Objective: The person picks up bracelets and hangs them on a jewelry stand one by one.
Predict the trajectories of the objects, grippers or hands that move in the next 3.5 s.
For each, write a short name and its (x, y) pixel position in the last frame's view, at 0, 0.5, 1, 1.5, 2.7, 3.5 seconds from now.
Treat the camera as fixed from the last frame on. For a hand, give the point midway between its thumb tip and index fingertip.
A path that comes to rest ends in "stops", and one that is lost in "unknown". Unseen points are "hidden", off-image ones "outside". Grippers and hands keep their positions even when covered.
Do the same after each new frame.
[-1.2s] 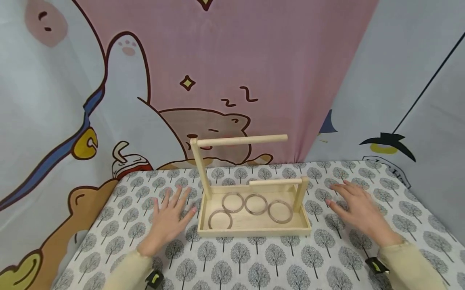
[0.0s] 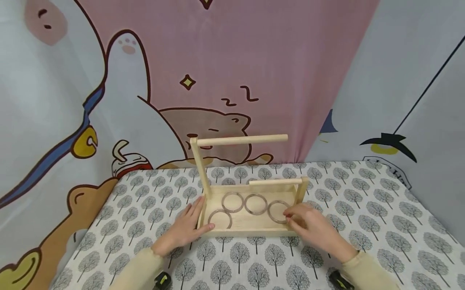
right hand: (292, 218) (269, 219) (254, 217) (241, 218) (222, 215) (221, 215)

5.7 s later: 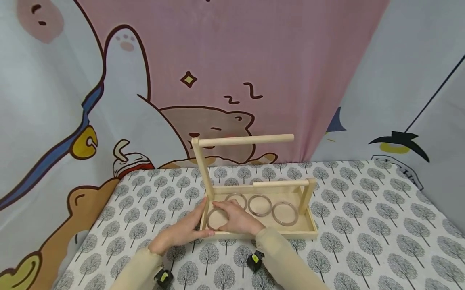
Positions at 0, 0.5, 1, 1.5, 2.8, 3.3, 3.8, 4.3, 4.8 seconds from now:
translucent pale pink bangle: (218, 220) (219, 216) (218, 214) (217, 210) (232, 192) (256, 181) (277, 174) (290, 171) (301, 164)
right hand: (220, 217) (217, 214) (216, 212) (214, 208) (232, 186) (259, 180) (282, 175) (295, 169) (308, 162)

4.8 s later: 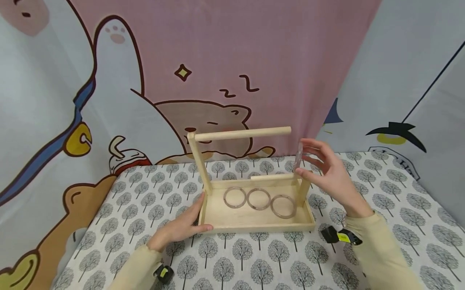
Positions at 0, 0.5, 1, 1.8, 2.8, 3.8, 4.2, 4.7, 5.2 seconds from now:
translucent pale pink bangle: (299, 158) (300, 148) (296, 137) (284, 131) (254, 136) (221, 142) (217, 144) stops
right hand: (305, 155) (305, 144) (300, 136) (289, 131) (258, 137) (224, 142) (221, 144) (218, 144) (224, 138)

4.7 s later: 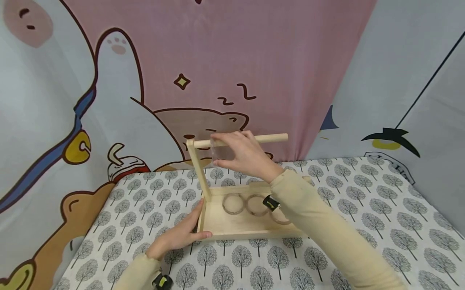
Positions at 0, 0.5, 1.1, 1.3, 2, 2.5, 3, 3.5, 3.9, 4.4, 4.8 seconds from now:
right hand: (217, 150) (222, 144) (227, 151) (230, 155) (238, 168) (236, 183) (226, 205) (232, 204) (236, 201) stops

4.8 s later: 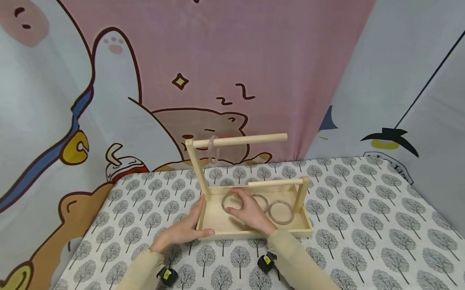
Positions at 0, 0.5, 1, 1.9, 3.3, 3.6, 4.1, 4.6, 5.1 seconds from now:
translucent pale pink bangle: (232, 203) (232, 204) (232, 203) (228, 211) (226, 214) (227, 215) (228, 212) (230, 210) (225, 209)
right hand: (232, 200) (232, 201) (231, 201) (228, 208) (224, 215) (225, 214) (224, 210) (227, 205) (223, 205)

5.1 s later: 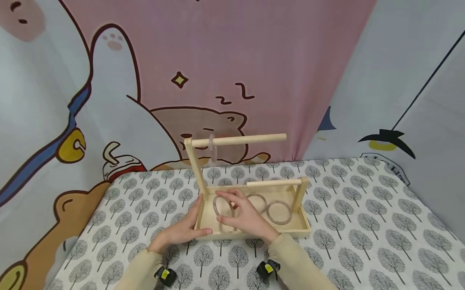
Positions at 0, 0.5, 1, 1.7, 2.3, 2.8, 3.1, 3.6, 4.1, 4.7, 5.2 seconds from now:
translucent pale pink bangle: (224, 209) (220, 205) (229, 194) (256, 189) (282, 175) (294, 163) (296, 151) (287, 140) (276, 138) (261, 136) (250, 137)
right hand: (222, 205) (217, 201) (228, 191) (255, 187) (283, 173) (295, 161) (299, 149) (291, 139) (280, 137) (265, 135) (254, 135)

